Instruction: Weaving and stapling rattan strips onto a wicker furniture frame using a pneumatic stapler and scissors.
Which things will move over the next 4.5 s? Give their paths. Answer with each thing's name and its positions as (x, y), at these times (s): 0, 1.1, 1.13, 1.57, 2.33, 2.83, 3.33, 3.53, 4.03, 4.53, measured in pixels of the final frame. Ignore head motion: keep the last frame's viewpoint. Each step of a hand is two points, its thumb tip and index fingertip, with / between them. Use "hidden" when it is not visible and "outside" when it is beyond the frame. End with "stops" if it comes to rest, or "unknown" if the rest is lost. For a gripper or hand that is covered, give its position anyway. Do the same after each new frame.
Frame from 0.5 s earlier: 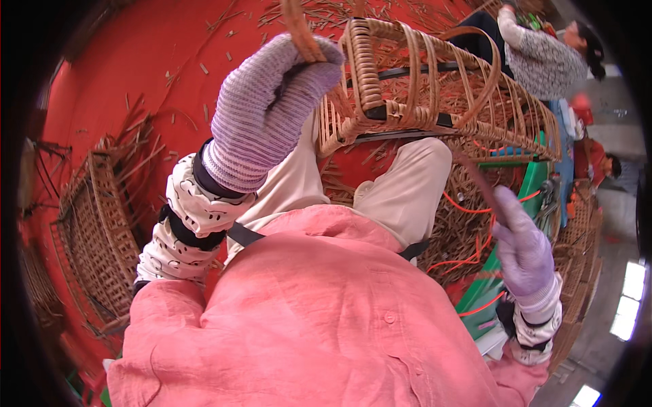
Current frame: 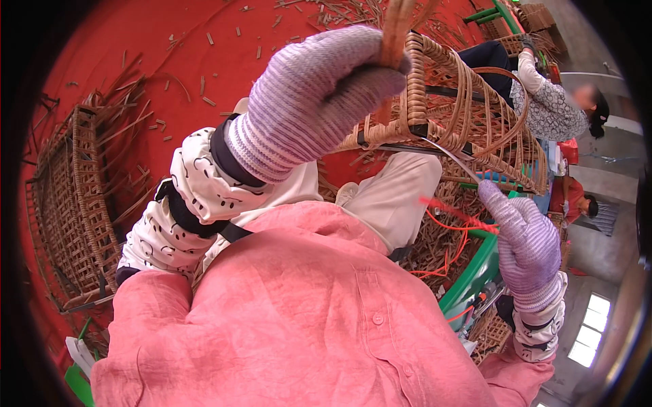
wicker basket frame: (456, 114) (470, 156) (469, 157) (460, 135) (440, 149) (451, 149) (444, 151) (452, 154) (443, 144) (443, 150)
flat brown rattan strips: (395, 36) (501, 98) (502, 99) (507, 90) (509, 108) (517, 101) (514, 106) (518, 113) (514, 91) (519, 99)
metal weaving blade with red tassel: (464, 168) (454, 174) (453, 175) (467, 147) (456, 203) (441, 173) (445, 179) (400, 213) (448, 184) (441, 173)
left hand: (384, 85)/(397, 65) (452, 141)/(462, 124) (447, 143)/(457, 127) (432, 138)/(438, 122) (441, 143)/(451, 134) (448, 139)/(450, 122) (450, 148)/(452, 135) (449, 147)/(452, 136) (444, 131)/(448, 117) (453, 138)/(454, 124)
right hand: (513, 229)/(486, 186) (492, 215)/(487, 182) (489, 216)/(487, 185) (493, 158)/(483, 144) (469, 236)/(466, 203) (453, 226)/(452, 195) (476, 232)/(451, 200) (448, 234)/(419, 211) (454, 234)/(455, 212) (449, 230)/(449, 202)

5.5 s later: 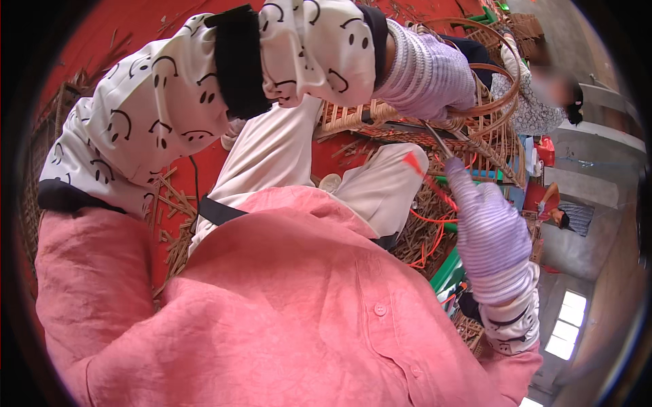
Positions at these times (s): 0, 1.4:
wicker basket frame: (443, 124) (466, 126)
flat brown rattan strips: (512, 90) (493, 77)
metal weaving blade with red tassel: (442, 146) (446, 167)
left hand: (438, 115)/(439, 103) (432, 109)/(417, 86)
right hand: (480, 205)/(460, 160) (471, 230)/(462, 192)

